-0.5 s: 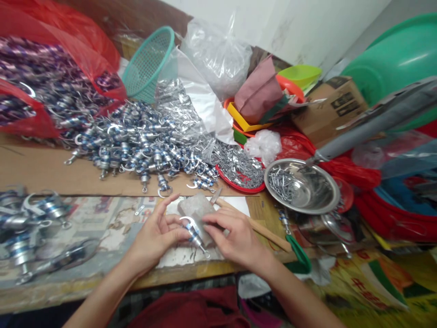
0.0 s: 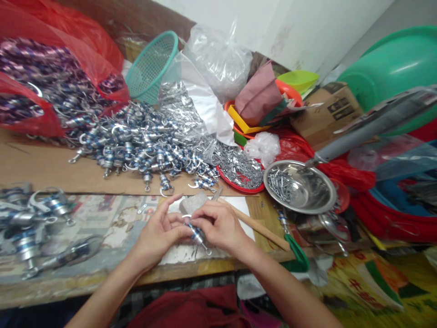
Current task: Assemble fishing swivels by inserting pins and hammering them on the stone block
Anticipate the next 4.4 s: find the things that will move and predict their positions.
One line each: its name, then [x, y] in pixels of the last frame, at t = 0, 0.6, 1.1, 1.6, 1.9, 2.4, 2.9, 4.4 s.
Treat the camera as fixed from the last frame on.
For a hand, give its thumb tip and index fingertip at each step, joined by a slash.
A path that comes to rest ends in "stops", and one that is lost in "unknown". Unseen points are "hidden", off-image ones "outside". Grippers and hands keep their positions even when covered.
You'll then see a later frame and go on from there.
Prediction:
blue and silver swivel hook: [197, 234] [198, 234] [196, 231] [192, 229] [194, 231] [197, 231] [196, 234] [207, 227]
small hammer with wooden handle: [251, 221] [251, 221] [251, 221] [251, 221] [251, 221] [247, 213] [254, 248] [254, 222]
left hand: [196, 228]/[182, 196] [196, 227]/[184, 196] [195, 228]/[185, 197] [196, 227]/[184, 197] [196, 227]/[185, 197] [195, 228]/[184, 197] [196, 226]/[183, 195] [200, 221]/[200, 224]
right hand: [192, 221]/[188, 224] [204, 218]/[206, 202] [204, 225]/[191, 224] [209, 242]/[193, 222] [215, 246]/[195, 223] [244, 217]/[244, 212] [251, 251]/[233, 230] [243, 177]/[238, 175]

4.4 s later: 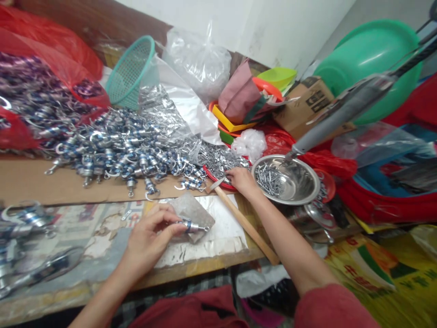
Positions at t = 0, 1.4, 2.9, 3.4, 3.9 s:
blue and silver swivel hook: [191, 227] [185, 226] [183, 234] stops
left hand: [184, 222]/[184, 225] [182, 222]/[182, 225] [181, 230]/[172, 200] stops
right hand: [231, 175]/[227, 173] [194, 237]/[182, 232] [231, 176]/[227, 175] [183, 223]/[177, 225] [176, 226]/[171, 222]

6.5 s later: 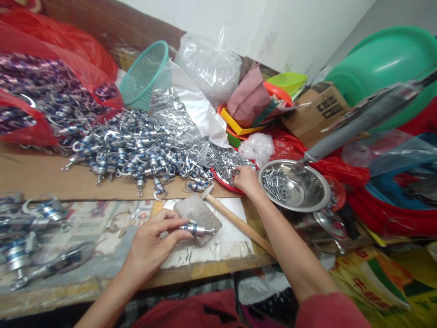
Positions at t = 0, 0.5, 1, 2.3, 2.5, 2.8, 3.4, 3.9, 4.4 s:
blue and silver swivel hook: [195, 229] [191, 229] [193, 230] [191, 238] [191, 238] [192, 237] [192, 237] [188, 231] [186, 232]
left hand: [189, 230]/[192, 223] [185, 229]/[189, 215] [187, 230]/[194, 223] [192, 240]/[185, 213] [193, 236]/[186, 210] [190, 235]/[182, 208] [189, 236]/[181, 209] [190, 236]/[183, 210] [189, 237]/[191, 230]
right hand: [233, 177]/[231, 172] [194, 223]/[189, 224] [199, 226]/[202, 218] [230, 189]/[224, 185] [237, 180]/[232, 174] [236, 178]/[233, 174] [197, 226]/[187, 229] [198, 244]/[191, 232] [200, 249]/[190, 232]

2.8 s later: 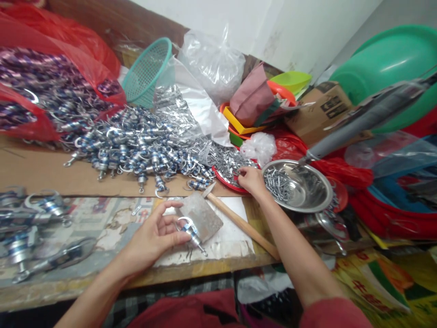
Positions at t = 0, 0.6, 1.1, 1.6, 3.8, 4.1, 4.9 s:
blue and silver swivel hook: [193, 235] [192, 234] [188, 229] [186, 229] hidden [46, 238] [46, 238]
blue and silver swivel hook: [142, 179] [142, 179] [142, 179] [142, 179] [142, 179] [158, 191] [194, 220]
left hand: [191, 232]/[183, 205] [190, 233]/[183, 206] [191, 234]/[184, 208] [190, 235]/[192, 227] [108, 189]/[100, 186] unknown
right hand: [238, 177]/[235, 173] [198, 223]/[188, 226] [199, 241]/[192, 229] [201, 246]/[192, 229] [237, 194]/[233, 188] [229, 176]/[229, 173] [212, 201]/[204, 197]

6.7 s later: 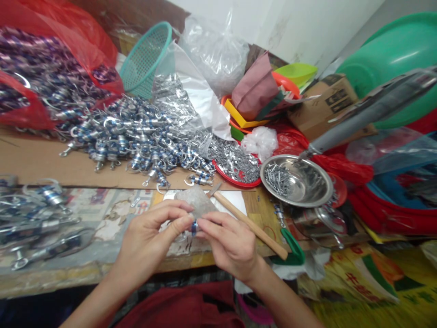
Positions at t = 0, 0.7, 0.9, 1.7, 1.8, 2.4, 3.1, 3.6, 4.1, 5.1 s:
small hammer with wooden handle: [249, 222] [249, 222] [249, 222] [249, 222] [249, 222] [243, 212] [245, 235] [242, 217] stops
left hand: [191, 218]/[193, 224] [192, 223]/[184, 199] [192, 225]/[186, 201] [191, 221]/[179, 192] [192, 220]/[180, 192] [192, 223]/[179, 192] [192, 222]/[182, 195] [188, 222]/[191, 224] [190, 225]/[191, 211] [191, 221]/[191, 223]
right hand: [207, 233]/[193, 224] [238, 175]/[234, 171] [238, 172]/[237, 164] [195, 219]/[189, 224] [193, 217]/[186, 219] [234, 214]/[234, 206] [235, 232]/[225, 211] [238, 171]/[234, 169] [240, 172]/[231, 168] [208, 238]/[192, 233]

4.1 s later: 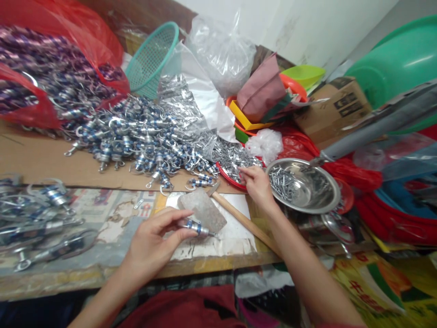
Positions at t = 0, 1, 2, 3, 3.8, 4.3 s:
small hammer with wooden handle: [246, 221] [246, 221] [246, 221] [246, 221] [253, 218] [252, 256]
left hand: [194, 229]/[195, 215] [195, 226]/[195, 229] [199, 228]/[191, 200] [194, 226]/[188, 197] [195, 227]/[187, 198] [195, 226]/[185, 194]
right hand: [245, 175]/[235, 170] [213, 245]/[197, 240] [242, 175]/[242, 164] [199, 221]/[195, 226] [239, 216]/[237, 198] [240, 246]/[222, 226]

